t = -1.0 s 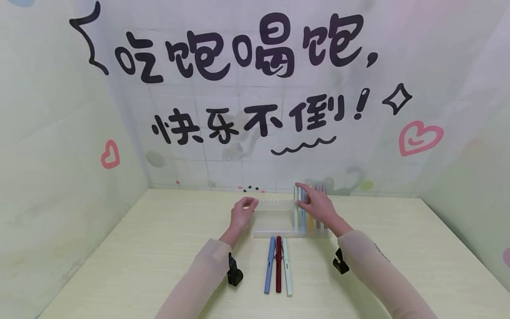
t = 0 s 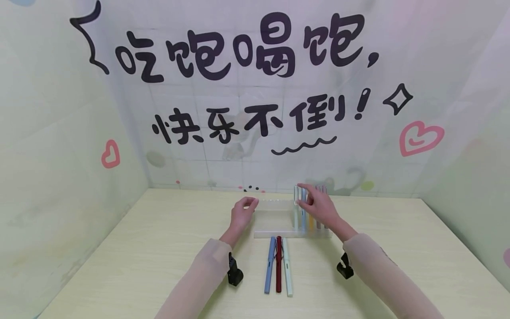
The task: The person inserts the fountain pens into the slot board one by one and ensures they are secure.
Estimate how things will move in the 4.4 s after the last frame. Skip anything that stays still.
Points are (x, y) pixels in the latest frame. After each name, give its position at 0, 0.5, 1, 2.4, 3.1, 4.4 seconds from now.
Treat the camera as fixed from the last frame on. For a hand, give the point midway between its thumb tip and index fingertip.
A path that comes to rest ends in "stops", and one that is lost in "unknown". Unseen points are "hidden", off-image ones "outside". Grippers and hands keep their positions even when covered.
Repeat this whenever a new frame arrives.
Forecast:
pale mint fountain pen: (288, 267) (288, 267) (288, 267) (288, 267) (299, 269) (300, 264)
right hand: (290, 193) (290, 207) (287, 224) (275, 244) (279, 246) (281, 238)

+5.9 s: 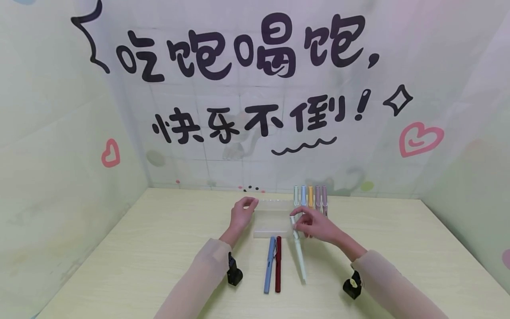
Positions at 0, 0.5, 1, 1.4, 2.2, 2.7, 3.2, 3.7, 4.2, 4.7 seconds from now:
pale mint fountain pen: (298, 249) (299, 244) (297, 238) (298, 233) (297, 221) (296, 214) (294, 208) stops
right hand: (285, 221) (287, 216) (286, 210) (287, 206) (289, 198) (289, 191) (288, 186) (287, 187) (286, 190) (285, 192)

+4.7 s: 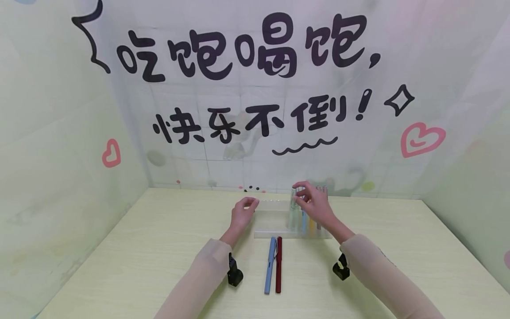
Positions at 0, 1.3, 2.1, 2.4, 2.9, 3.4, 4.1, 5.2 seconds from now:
right hand: (285, 192) (285, 195) (283, 194) (283, 194) (283, 194) (283, 193) (285, 200) (285, 232)

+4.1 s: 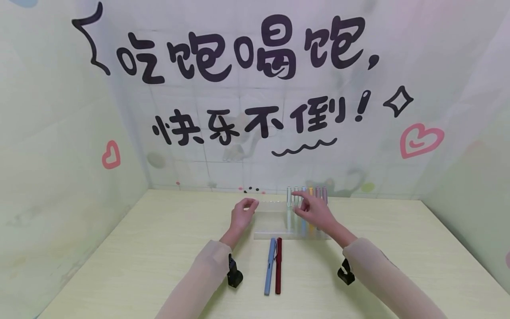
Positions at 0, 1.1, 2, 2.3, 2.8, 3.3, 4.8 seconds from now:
dark red fountain pen: (279, 266) (279, 266) (279, 266) (279, 266) (280, 267) (285, 272) (290, 270)
right hand: (285, 201) (285, 234) (274, 243) (269, 245) (271, 247) (274, 251) (277, 245)

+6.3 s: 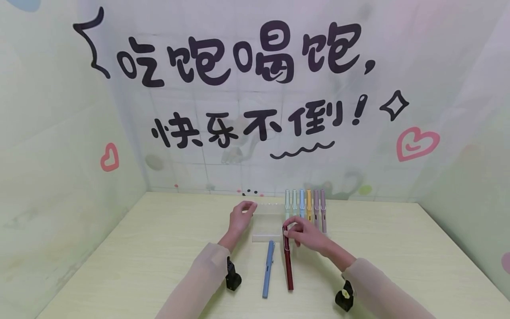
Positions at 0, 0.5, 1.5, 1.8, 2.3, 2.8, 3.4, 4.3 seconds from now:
dark red fountain pen: (287, 258) (287, 251) (289, 237) (289, 233) (290, 225) (288, 215) (285, 207) (283, 211)
right hand: (277, 230) (278, 223) (280, 212) (280, 209) (282, 201) (282, 192) (279, 186) (276, 193)

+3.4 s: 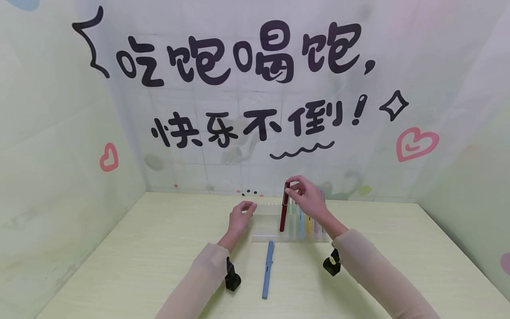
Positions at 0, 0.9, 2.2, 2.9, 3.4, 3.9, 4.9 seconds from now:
right hand: (279, 186) (276, 193) (273, 199) (273, 199) (274, 198) stops

